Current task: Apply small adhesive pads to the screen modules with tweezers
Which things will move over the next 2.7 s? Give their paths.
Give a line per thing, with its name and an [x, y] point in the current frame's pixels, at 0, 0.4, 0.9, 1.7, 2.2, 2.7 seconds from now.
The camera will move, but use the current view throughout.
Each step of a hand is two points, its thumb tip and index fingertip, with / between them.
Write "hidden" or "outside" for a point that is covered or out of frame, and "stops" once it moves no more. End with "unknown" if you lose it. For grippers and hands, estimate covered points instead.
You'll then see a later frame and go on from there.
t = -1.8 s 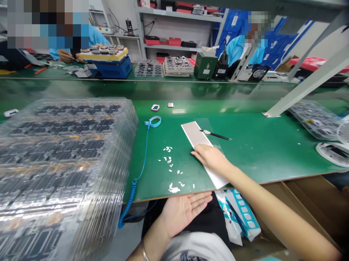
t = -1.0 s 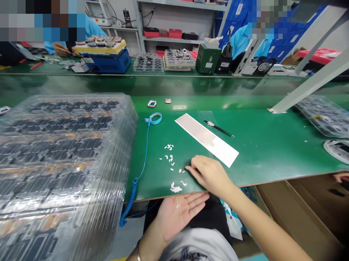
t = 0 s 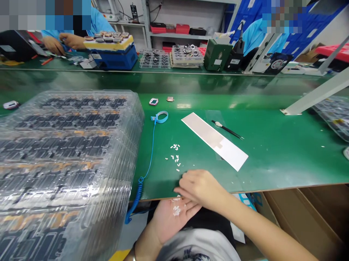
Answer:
left hand: [184, 197]/[196, 190] [185, 195]/[193, 183] [183, 198]/[197, 194] [183, 198]/[198, 194] [182, 194]/[192, 189] [181, 197]/[191, 195]
right hand: [177, 186]/[187, 190] [183, 193]/[193, 198] [173, 140]/[180, 143] [163, 170]/[172, 168] [165, 196]/[177, 191] [176, 187]/[187, 188]

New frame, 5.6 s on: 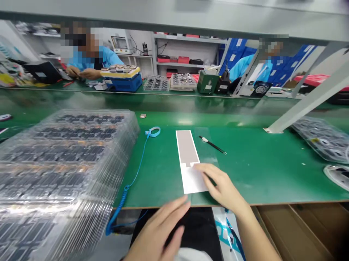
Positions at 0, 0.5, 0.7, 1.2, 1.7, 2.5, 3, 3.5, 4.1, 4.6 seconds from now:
white adhesive pad sheet: [190, 159] [180, 159] stops
blue anti-static wrist strap: [154, 132] [154, 132] [153, 134] [178, 162] [162, 176] [149, 222] outside hidden hidden hidden
clear plastic tray lid: [67, 161] [67, 161] [67, 161] [67, 161] [67, 161] [67, 161] [67, 161] [69, 168] outside [216, 171]
right hand: [203, 176]/[192, 170] [204, 155]/[199, 157] [171, 152]/[165, 153] [167, 165]/[173, 162] [165, 181]/[159, 181] [151, 232]/[156, 238] outside [123, 109]/[126, 107] [118, 85]/[118, 88] outside

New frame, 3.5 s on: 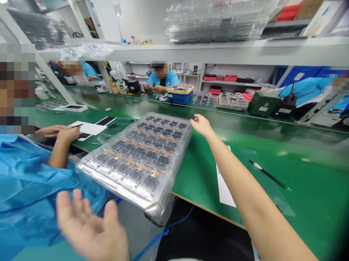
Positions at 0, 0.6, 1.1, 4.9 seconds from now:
black tweezers with tape: [269, 175] [269, 175] hidden [251, 171]
clear plastic tray lid: [145, 151] [125, 137] [281, 202] hidden
right hand: [190, 118]/[190, 117] [194, 102]/[193, 104] unknown

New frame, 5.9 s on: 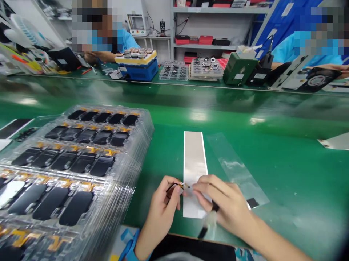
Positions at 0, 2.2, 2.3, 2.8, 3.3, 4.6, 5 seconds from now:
clear film strip with black pads: [236, 168] [236, 168] [236, 168] [236, 168] [238, 177] [223, 169] [223, 169]
black tweezers with tape: [213, 213] hidden hidden [161, 108] [220, 144] [209, 180] [209, 185]
stack of clear trays of screen modules: [77, 174] hidden hidden [73, 173] [83, 162] stops
small screen module with flex cable: [174, 187] hidden hidden outside hidden [179, 190] [179, 190]

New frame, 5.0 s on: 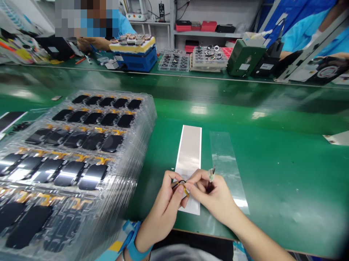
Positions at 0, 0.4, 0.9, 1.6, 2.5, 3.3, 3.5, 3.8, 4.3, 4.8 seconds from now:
black tweezers with tape: [210, 182] [210, 180] [225, 167] [212, 168] [236, 189] [232, 192] [232, 191] [232, 190] [280, 199] [278, 213]
small screen module with flex cable: [180, 186] [180, 186] [177, 203] [190, 198] [190, 187] [188, 187] [188, 187] [188, 187] [191, 186] [229, 217]
left hand: [180, 183]/[181, 186] [185, 184]/[183, 185] [177, 202]/[184, 195] [189, 197]/[194, 198] [193, 179]/[187, 177] [184, 176]/[188, 181] [185, 175]/[189, 181] [185, 176]/[188, 181] [194, 185]/[191, 188] [233, 221]/[236, 223]
right hand: [185, 184]/[190, 191] [185, 183]/[191, 191] [212, 162]/[204, 172] [197, 169]/[197, 170] [225, 184]/[222, 183] [211, 186]/[214, 186] [213, 184]/[214, 185] [214, 183]/[214, 184] [249, 189]/[256, 190] [253, 211]/[255, 211]

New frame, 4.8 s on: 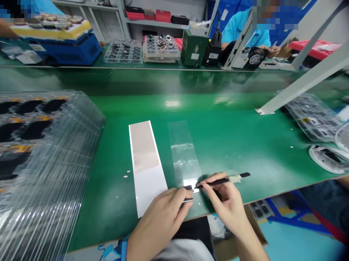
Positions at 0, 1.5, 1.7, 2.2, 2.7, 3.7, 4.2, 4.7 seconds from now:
black tweezers with tape: [222, 181] [227, 204] [226, 208] [225, 209] [225, 213] [188, 185] [187, 96] [204, 110]
small screen module with flex cable: [187, 199] [174, 191] [173, 190] [173, 189] [174, 189] [167, 195] [178, 103] [172, 103]
left hand: [189, 202]/[193, 202] [179, 188]/[188, 172] [178, 190]/[183, 165] [176, 189]/[181, 163] [176, 189]/[181, 163] [161, 189]/[165, 163] [141, 176]/[136, 158] [144, 175]/[137, 158]
right hand: [205, 186]/[206, 186] [201, 195]/[208, 197] [198, 196]/[205, 201] [194, 194]/[201, 198] [192, 195]/[198, 200] [174, 188]/[177, 191] [181, 98]/[184, 100] [198, 110]/[194, 117]

